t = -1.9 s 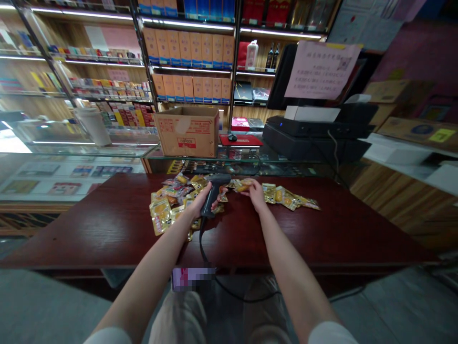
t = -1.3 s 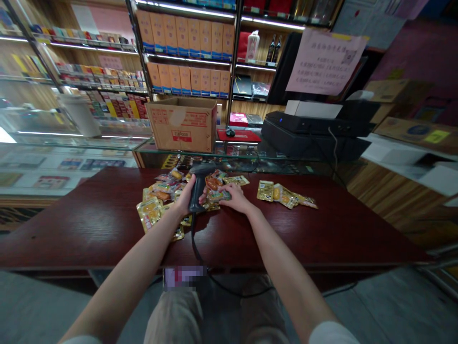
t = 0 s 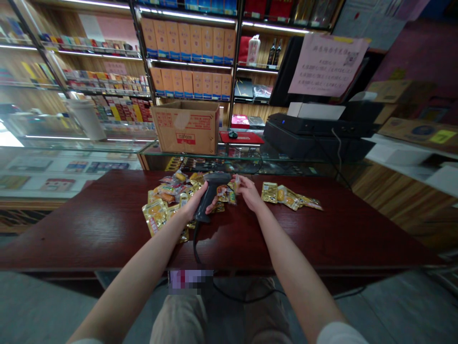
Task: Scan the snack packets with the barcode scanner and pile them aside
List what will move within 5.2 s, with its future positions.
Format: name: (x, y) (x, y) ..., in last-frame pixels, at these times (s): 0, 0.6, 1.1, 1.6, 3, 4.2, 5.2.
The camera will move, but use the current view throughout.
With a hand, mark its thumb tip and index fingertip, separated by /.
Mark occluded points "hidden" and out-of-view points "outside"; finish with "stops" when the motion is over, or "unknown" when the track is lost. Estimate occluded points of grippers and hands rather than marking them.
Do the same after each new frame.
long gold snack packet: (243, 182) (243, 182) (243, 182) (238, 183) (239, 187) hidden (272, 190)
small green-edged snack packet: (234, 184) (237, 185) (281, 187) stops
small green and yellow snack packet: (230, 197) (230, 197) (230, 197) (230, 197) (230, 197) (230, 197) (235, 186)
left hand: (209, 179)/(215, 199) (211, 182)/(215, 199) (203, 176)/(208, 196) (203, 176)/(209, 194) (205, 177)/(210, 197) (206, 177)/(211, 199) (203, 176)/(206, 195)
right hand: (236, 189)/(232, 178) (239, 189)/(231, 184) (271, 187)/(269, 181) (248, 187)/(248, 182) (248, 180)/(252, 180) unknown

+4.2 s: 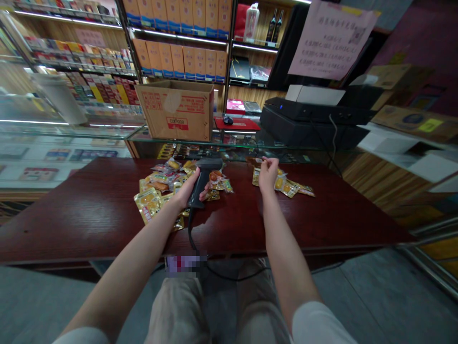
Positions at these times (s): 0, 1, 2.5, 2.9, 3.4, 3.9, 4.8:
black barcode scanner: (202, 180) (199, 178) (190, 174) (190, 173) (188, 173) (190, 176) (198, 182)
small green and yellow snack packet: (225, 185) (231, 174) (264, 173) stops
small red snack packet: hidden hidden (217, 177) (217, 177) (226, 175) (226, 176) (233, 173)
left hand: (201, 165)/(205, 187) (197, 164)/(201, 183) (187, 159)/(196, 174) (186, 159)/(195, 173) (185, 158)/(194, 172) (190, 161)/(197, 176) (199, 166)/(201, 185)

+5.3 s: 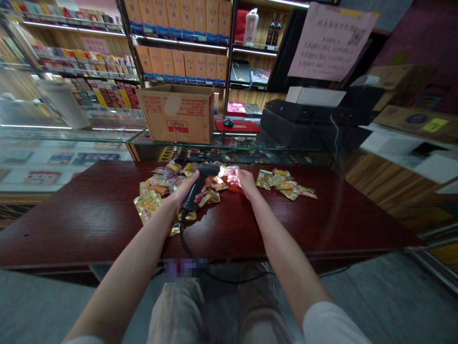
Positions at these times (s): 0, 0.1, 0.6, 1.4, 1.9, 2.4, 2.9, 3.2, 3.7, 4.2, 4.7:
black barcode scanner: (199, 184) (199, 184) (197, 181) (193, 177) (192, 182) (198, 182) (199, 183) (200, 182) (199, 183) (201, 184) (204, 187)
small red snack packet: (232, 175) (232, 175) (261, 168) (270, 169) stops
small yellow snack packet: hidden hidden hidden (225, 170) (229, 174) (226, 181) (230, 179) (233, 176) (236, 172) stops
left hand: (201, 169)/(205, 185) (200, 169)/(204, 186) (197, 166)/(201, 182) (192, 165)/(200, 177) (192, 165)/(200, 178) (199, 168)/(203, 182) (200, 170)/(205, 183) (201, 169)/(204, 184) (199, 171)/(204, 191) (202, 171)/(206, 193) (207, 173)/(210, 191)
right hand: (234, 167)/(232, 172) (234, 168)/(232, 173) (258, 169)/(255, 166) (227, 175)/(231, 165) (233, 178)/(235, 179) (230, 184)/(234, 172) (232, 180)/(227, 177) (235, 181)/(232, 175) (232, 176)/(234, 172) stops

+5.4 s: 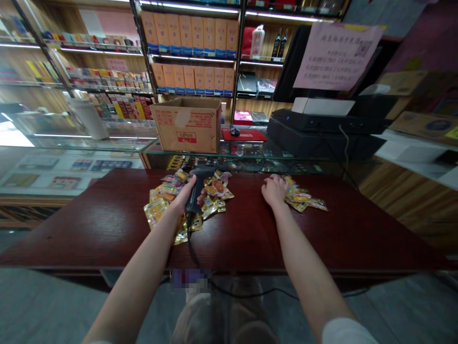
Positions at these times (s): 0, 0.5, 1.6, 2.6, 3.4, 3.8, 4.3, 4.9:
black barcode scanner: (196, 189) (198, 188) (210, 195) (196, 186) (196, 187) (200, 189) (203, 191) (206, 194)
orange-red snack packet: (218, 185) (221, 191) (239, 184) (268, 182) stops
gold foil snack packet: (225, 193) (225, 193) (225, 193) (225, 193) (226, 192) (241, 187) (240, 186) (237, 183)
left hand: (197, 174)/(204, 189) (199, 173)/(204, 191) (213, 183)/(215, 198) (195, 171)/(204, 183) (196, 173)/(203, 183) (200, 175)/(206, 185) (205, 178)/(211, 190) (208, 182)/(215, 195)
right hand: (268, 185)/(268, 182) (222, 198)/(221, 187) (240, 181)/(243, 182) (266, 183)/(266, 181) (228, 198)/(234, 191) (242, 190)/(250, 180) (253, 186)/(251, 183) (244, 188)/(245, 180)

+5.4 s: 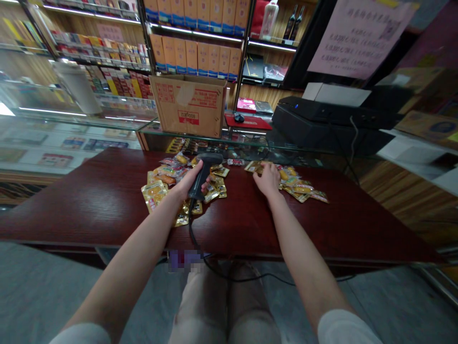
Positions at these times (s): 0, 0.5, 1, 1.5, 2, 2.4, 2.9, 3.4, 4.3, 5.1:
black barcode scanner: (203, 174) (197, 170) (197, 170) (204, 177) (210, 178) (212, 180) (212, 182) (207, 178) (198, 171) (208, 176)
gold foil snack packet: (256, 168) (284, 171) (287, 176) stops
red and clear snack packet: (235, 162) (235, 162) (230, 162) (247, 171) (246, 169) (241, 174) (243, 171) (272, 170) (277, 176) (277, 176)
gold foil snack packet: (221, 172) (221, 172) (221, 172) (221, 172) (221, 172) (221, 172) (221, 172) (221, 172) (232, 167) (233, 164)
left hand: (204, 159)/(210, 173) (197, 157)/(203, 169) (197, 156)/(202, 171) (209, 162)/(211, 176) (212, 165)/(213, 183) (216, 168)/(217, 183) (216, 168)/(218, 183) unknown
right hand: (255, 174)/(260, 165) (260, 176)/(268, 174) (236, 168)/(238, 157) (253, 169)/(249, 172) (250, 174)/(251, 174) (245, 177)/(245, 177) (252, 174)/(249, 174) (265, 177)/(268, 173) (232, 175)/(238, 171) (232, 172)/(232, 164)

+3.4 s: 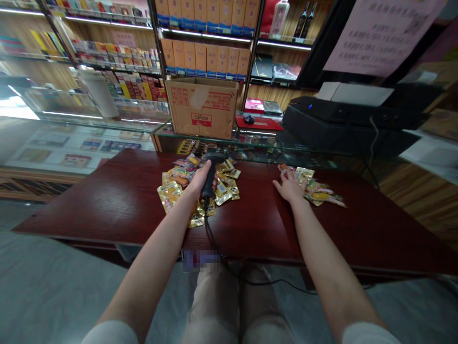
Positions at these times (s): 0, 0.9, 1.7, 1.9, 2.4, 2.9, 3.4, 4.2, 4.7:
black barcode scanner: (221, 180) (212, 173) (223, 178) (222, 178) (212, 173) (212, 174) (214, 175) (223, 181) (208, 170)
gold foil snack packet: (232, 173) (244, 169) (248, 166) (246, 166) (271, 174) (281, 173) (281, 173) (281, 173) hidden
gold foil snack packet: hidden (234, 174) (234, 174) (234, 174) (234, 174) (235, 175) (244, 178) (247, 172) (277, 172)
right hand: (277, 179)/(280, 175) (243, 176)/(250, 173) (245, 174)/(245, 165) (246, 174)/(245, 167) (275, 171)/(279, 166) (241, 179)/(240, 172) (246, 183)/(252, 178) (239, 177)/(248, 161) (277, 172)/(280, 162)

